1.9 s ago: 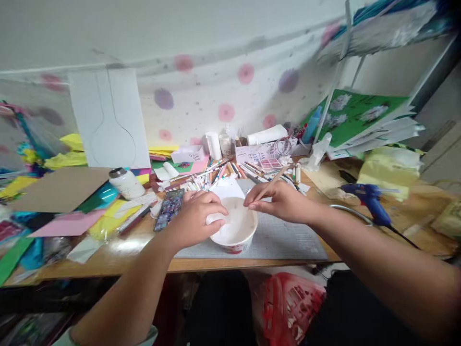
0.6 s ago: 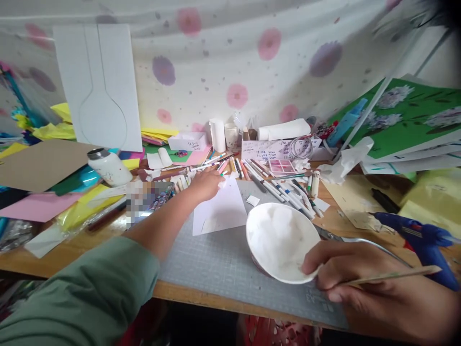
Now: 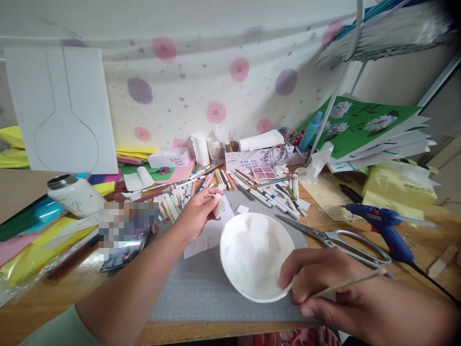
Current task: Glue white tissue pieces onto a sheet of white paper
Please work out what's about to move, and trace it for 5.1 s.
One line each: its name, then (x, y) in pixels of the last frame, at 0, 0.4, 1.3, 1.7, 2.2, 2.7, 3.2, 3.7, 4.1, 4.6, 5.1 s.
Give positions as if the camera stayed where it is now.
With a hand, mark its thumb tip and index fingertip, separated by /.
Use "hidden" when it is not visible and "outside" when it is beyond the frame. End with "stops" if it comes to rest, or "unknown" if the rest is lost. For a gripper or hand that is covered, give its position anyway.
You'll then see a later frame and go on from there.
flat wooden stick: (347, 284) (324, 184) (257, 176) (268, 181) (274, 182) (271, 183) (285, 175) (280, 194) (320, 250) (296, 252) (287, 253)
small white tissue piece: (218, 205) (218, 204) (228, 206) (227, 208) (226, 210) (225, 215) (243, 204) (228, 224) (230, 249) (220, 239) (219, 242)
left hand: (224, 197)/(223, 197) (224, 201)/(222, 193) (220, 216)/(224, 195) (218, 213)/(224, 212) (220, 217)/(225, 217) (225, 221)/(224, 213) (217, 207)/(218, 189) (225, 231)/(234, 228) (229, 241)/(234, 242) (222, 235)/(223, 245) (226, 240)/(221, 245)
right hand: (300, 305)/(303, 317) (279, 223)/(275, 228) (240, 182)/(242, 187) (240, 196)/(239, 203) (242, 205)/(238, 203) (238, 204)/(231, 204) (262, 182)/(263, 187) (248, 205)/(246, 212) (265, 254)/(258, 244) (249, 257)/(238, 251) (246, 255)/(231, 255)

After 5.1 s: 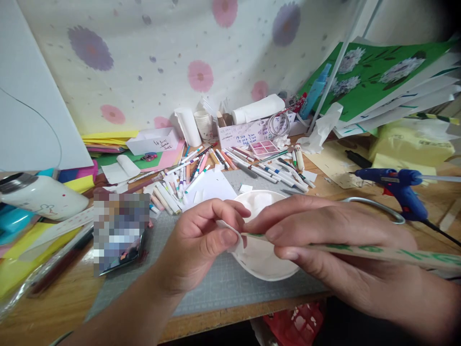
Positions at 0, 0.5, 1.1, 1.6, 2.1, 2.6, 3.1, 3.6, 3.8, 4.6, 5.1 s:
flat wooden stick: (357, 251) (351, 248) (352, 251) (343, 247) (343, 241) (361, 232) (363, 231) (368, 228) (365, 241) (336, 187) (371, 208)
small white tissue piece: (231, 235) (231, 235) (231, 235) (231, 230) (232, 228) (231, 224) (236, 226) (238, 222) (240, 232) (227, 210) (243, 219)
left hand: (242, 233)/(234, 238) (241, 233)/(235, 238) (241, 235)/(237, 237) (242, 235)/(236, 233) (245, 234)/(230, 224) (241, 229)/(230, 218) (223, 219)/(219, 219) (234, 246)/(226, 248) (236, 233)/(239, 232) (212, 211)/(214, 223) (230, 222)/(239, 229)
right hand: (278, 252)/(261, 262) (275, 252)/(258, 262) (276, 254)/(267, 259) (271, 251)/(263, 254) (272, 244)/(265, 250) (272, 243)/(264, 245) (270, 234)/(262, 235) (271, 235)/(258, 238) (262, 244)/(254, 247) (286, 220)/(279, 229) (268, 231)/(264, 230)

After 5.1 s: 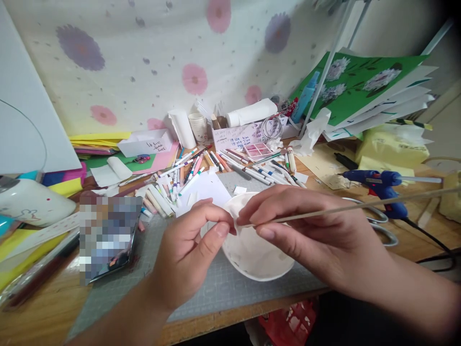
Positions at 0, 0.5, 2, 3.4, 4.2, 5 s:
flat wooden stick: (349, 208) (341, 199) (334, 220) (339, 198) (347, 266) (341, 237)
small white tissue piece: (235, 221) (227, 230) (227, 246) (227, 227) (224, 224) (218, 229)
left hand: (223, 224)/(232, 230) (233, 229)/(234, 213) (234, 238)/(235, 242) (227, 229)/(223, 200) (225, 220)/(222, 213) (229, 230)/(232, 230)
right hand: (259, 231)/(254, 230) (258, 231)/(254, 233) (265, 248)/(257, 246) (259, 225)/(251, 229) (262, 249)/(248, 255) (258, 243)/(247, 243)

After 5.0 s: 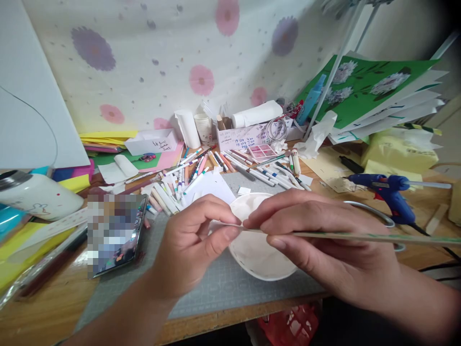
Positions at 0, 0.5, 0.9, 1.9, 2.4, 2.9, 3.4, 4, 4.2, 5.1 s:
flat wooden stick: (353, 236) (350, 226) (351, 230) (350, 244) (344, 235) (342, 238) (340, 240) (338, 239) (340, 243) (340, 243)
small white tissue piece: (227, 227) (223, 228) (224, 229) (229, 233) (219, 228) (217, 230) (219, 231) (218, 230) (218, 230) (214, 225)
left hand: (237, 228)/(241, 228) (233, 227)/(239, 231) (234, 232)/(238, 241) (242, 234)/(243, 242) (230, 231)/(232, 244) (232, 235)/(232, 246) (233, 236)/(233, 247) (231, 235)/(230, 243) stops
right hand: (268, 241)/(257, 241) (275, 242)/(272, 244) (271, 249)/(265, 252) (268, 249)/(259, 252) (269, 252)/(264, 255) (266, 256)/(259, 256) (266, 257)/(260, 261) (263, 254)/(255, 254) (261, 255)/(255, 258) (264, 255)/(256, 258)

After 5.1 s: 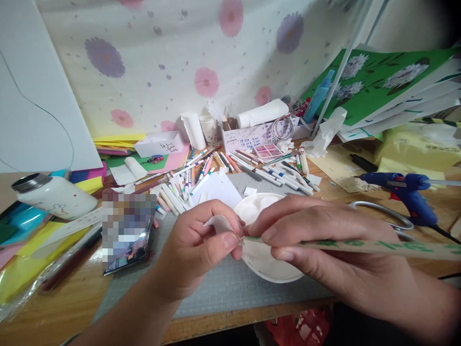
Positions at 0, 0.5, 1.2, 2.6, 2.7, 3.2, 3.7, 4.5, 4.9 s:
flat wooden stick: (354, 246) (354, 248) (356, 245) (356, 230) (356, 231) (356, 233) (356, 237) (355, 245) (354, 248)
small white tissue piece: (222, 226) (221, 224) (230, 235) (231, 232) (231, 232) (227, 227) (228, 230) (224, 232) (223, 233)
left hand: (239, 236)/(238, 240) (239, 233)/(238, 240) (247, 236)/(250, 239) (233, 223)/(238, 221) (233, 222)/(237, 223) (235, 221)/(237, 229) (246, 234)/(244, 234) (237, 234)/(239, 247) (238, 238)/(234, 252)
right hand: (274, 256)/(265, 260) (275, 262)/(263, 267) (270, 253)/(261, 251) (271, 243)/(261, 239) (270, 245)/(260, 241) (275, 245)/(271, 243) (274, 247)/(264, 248) (280, 261)/(269, 261) (279, 259)/(268, 269)

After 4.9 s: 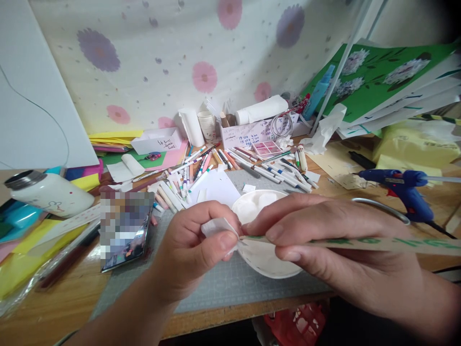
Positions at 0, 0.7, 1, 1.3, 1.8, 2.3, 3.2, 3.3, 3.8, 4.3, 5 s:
flat wooden stick: (353, 243) (350, 244) (350, 231) (350, 240) (347, 251) stops
small white tissue piece: (220, 230) (219, 230) (222, 220) (218, 221) (220, 222) (220, 221) (221, 224) stops
left hand: (235, 235)/(231, 248) (235, 231)/(236, 238) (232, 225)/(242, 222) (232, 223)/(238, 233) (235, 226)/(238, 234) (238, 226)/(242, 234) (237, 228)/(239, 239) stops
right hand: (276, 255)/(264, 265) (277, 257)/(267, 263) (280, 248)/(273, 248) (278, 258)/(271, 255) (272, 253)/(260, 251) (276, 258)/(264, 256) (269, 254)/(256, 256) (272, 253)/(259, 255) (278, 259)/(264, 258) (276, 257)/(262, 256) (272, 257)/(260, 255)

